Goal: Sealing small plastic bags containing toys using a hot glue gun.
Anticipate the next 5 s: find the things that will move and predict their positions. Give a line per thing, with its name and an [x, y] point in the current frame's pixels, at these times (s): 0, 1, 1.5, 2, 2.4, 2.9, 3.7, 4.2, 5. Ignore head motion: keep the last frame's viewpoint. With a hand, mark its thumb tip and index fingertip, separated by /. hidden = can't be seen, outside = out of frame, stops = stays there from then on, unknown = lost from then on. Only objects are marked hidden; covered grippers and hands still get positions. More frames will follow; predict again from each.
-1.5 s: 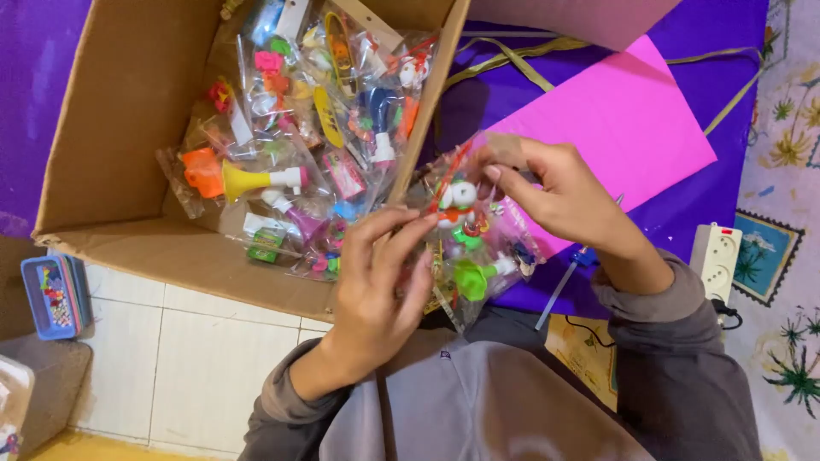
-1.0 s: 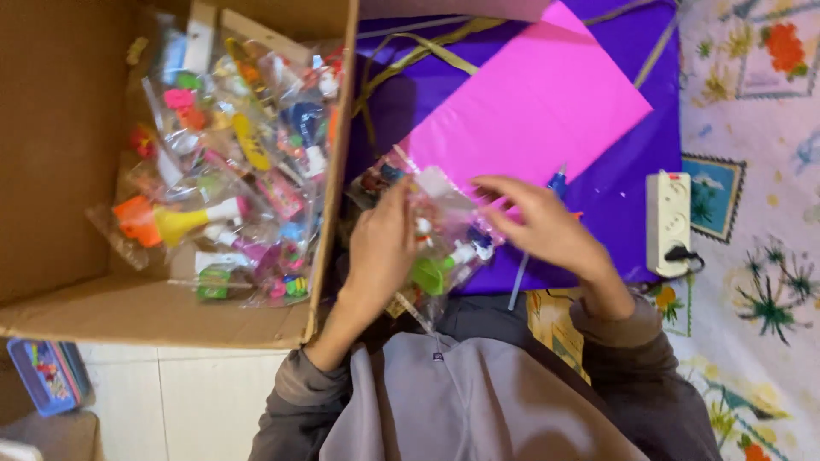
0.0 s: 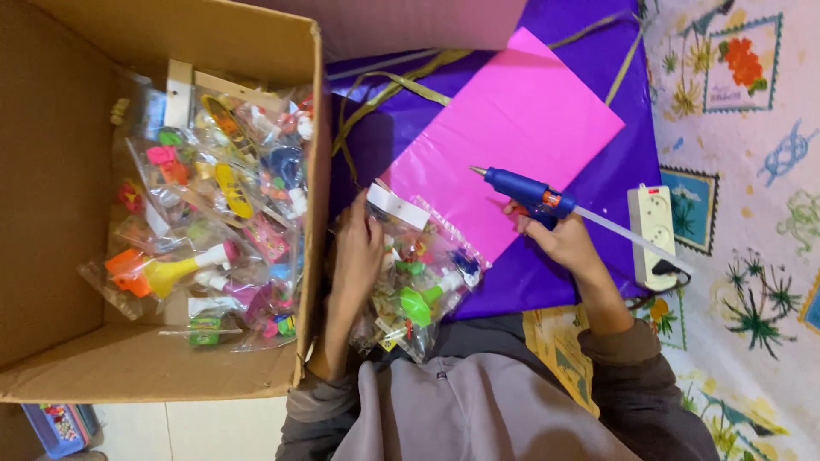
blue hot glue gun: [528, 195] [423, 171] [420, 172] [426, 168] [427, 171] [425, 168] [410, 161] [405, 155] [405, 157]
right hand: [515, 223]/[509, 225] [444, 197]/[448, 181] [445, 198]/[447, 187] [448, 193]/[449, 185] [447, 195]/[448, 186] [447, 196]/[448, 188] [436, 190]/[437, 175] stops

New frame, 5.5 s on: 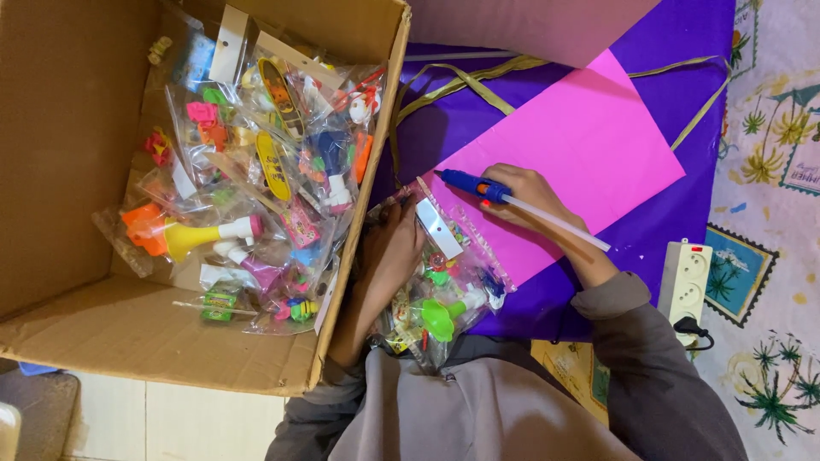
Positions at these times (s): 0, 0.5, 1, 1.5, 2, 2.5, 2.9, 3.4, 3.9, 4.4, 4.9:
blue hot glue gun: [475, 186] [477, 187] [478, 189] [478, 191] [479, 192] [479, 195] [480, 193] [502, 191] [472, 191] stops
clear toy bag with white header card: [425, 250] [426, 250] [426, 250] [426, 249] [427, 249] [427, 249] [429, 249] [441, 238] stops
left hand: [417, 230]/[414, 198] [418, 230]/[416, 198] [418, 231]/[415, 198] [418, 231]/[416, 199] [417, 229]/[414, 198] [417, 229]/[413, 198] [416, 227]/[413, 192] [436, 212]/[435, 193] [427, 199]/[433, 175] [427, 192]/[436, 173] [433, 194]/[435, 184]
right hand: [479, 205]/[483, 188] [481, 206]/[484, 189] [482, 209]/[486, 194] [481, 209]/[487, 197] [484, 211]/[490, 199] [488, 213]/[491, 203] [472, 215]/[490, 214] [473, 224]/[482, 211] [465, 217]/[468, 205] stops

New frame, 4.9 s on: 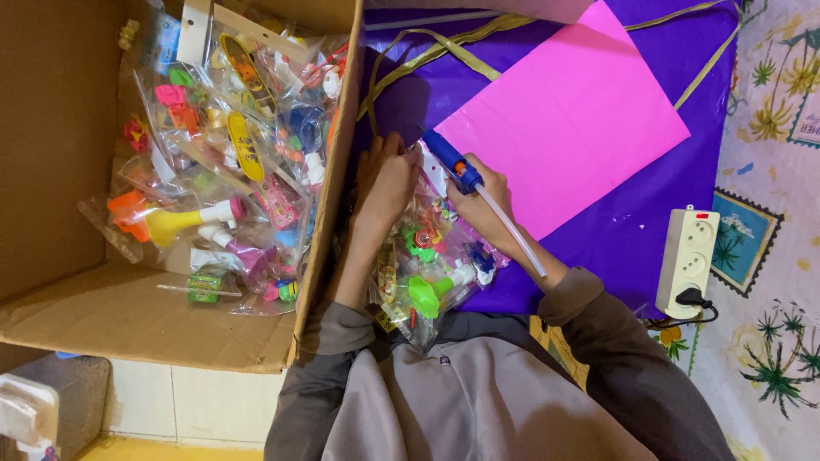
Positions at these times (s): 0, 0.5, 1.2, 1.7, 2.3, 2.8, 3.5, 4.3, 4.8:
blue hot glue gun: [452, 161] [453, 161] [486, 151] [491, 162] [503, 172] [506, 179] [500, 179] [494, 185] [467, 178]
left hand: [416, 169]/[418, 158] [420, 159]/[418, 149] [426, 178]/[418, 151] [425, 180]/[423, 150] [437, 197]/[426, 168] [437, 198]/[426, 169] [448, 186]/[431, 167] [428, 164]/[422, 177] [420, 152]/[417, 180]
right hand: [449, 186]/[453, 176] [449, 187]/[456, 175] [467, 168]/[469, 167] [471, 180]/[468, 186] [480, 185]/[485, 198] [493, 191]/[492, 200] [494, 201]/[500, 199] [484, 205]/[492, 202] [464, 197]/[478, 195]

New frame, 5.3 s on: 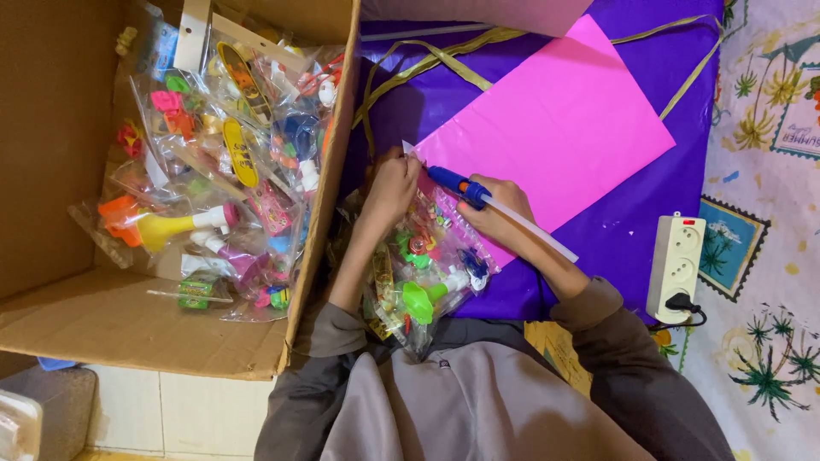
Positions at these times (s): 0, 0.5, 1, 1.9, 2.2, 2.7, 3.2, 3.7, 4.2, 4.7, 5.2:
blue hot glue gun: [459, 186] [457, 186] [483, 173] [505, 182] [509, 183] [509, 184] [508, 186] [496, 200] [468, 193] stops
left hand: [413, 154]/[411, 182] [420, 156]/[415, 180] [430, 176]/[423, 173] [429, 193]/[420, 166] [430, 199]/[423, 169] [426, 203]/[428, 181] [432, 202]/[427, 179] [428, 175]/[424, 184] stops
right hand: [458, 206]/[470, 203] [459, 206]/[474, 204] [472, 202]/[491, 198] [490, 207]/[495, 212] [496, 205]/[498, 211] [494, 202]/[497, 207] [494, 209]/[498, 215] [485, 222]/[493, 224] [465, 213]/[473, 208] [465, 215]/[471, 208] [463, 216]/[475, 214]

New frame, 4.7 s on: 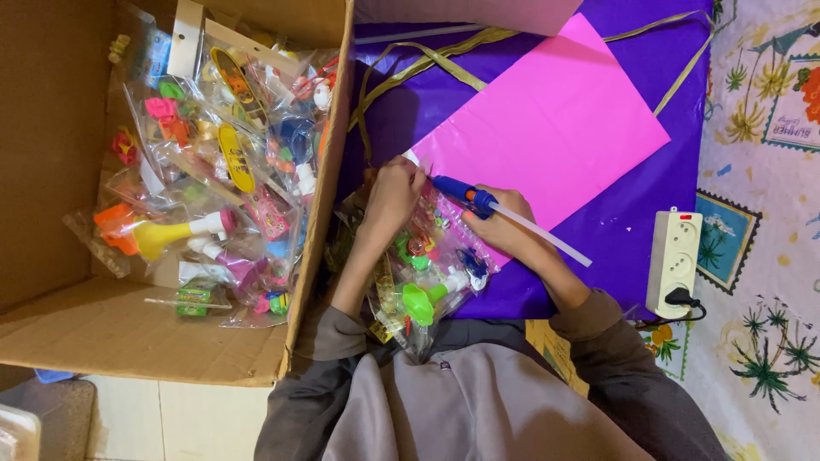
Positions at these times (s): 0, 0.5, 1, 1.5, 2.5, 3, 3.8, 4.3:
blue hot glue gun: [465, 195] [465, 195] [467, 195] [475, 195] [503, 196] [504, 203] [510, 212] [476, 208]
left hand: [423, 171]/[419, 182] [424, 172]/[420, 183] [425, 172]/[423, 180] [430, 182]/[430, 185] [426, 197]/[428, 185] [429, 195]/[430, 188] [429, 193]/[426, 193] [427, 184]/[425, 186]
right hand: [463, 216]/[470, 209] [461, 217]/[474, 215] [465, 215]/[480, 215] [475, 218]/[489, 218] [496, 218]/[504, 222] [497, 226]/[502, 228] [503, 234]/[510, 240] [475, 229]/[483, 226]

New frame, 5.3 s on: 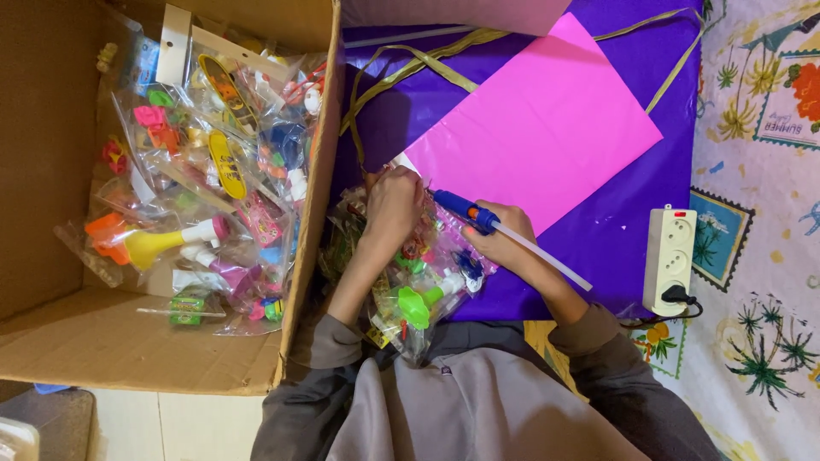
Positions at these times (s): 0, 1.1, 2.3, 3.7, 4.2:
blue hot glue gun: [466, 211] [472, 214] [500, 213] [487, 220] [480, 218]
left hand: [420, 186]/[419, 190] [424, 198]/[423, 197] [427, 202]/[428, 201] [422, 206]/[427, 201] [415, 208]/[420, 191]
right hand: [464, 230]/[474, 227] [471, 233]/[483, 232] [496, 235]/[502, 237] [486, 243]/[492, 239] [478, 237]/[482, 228]

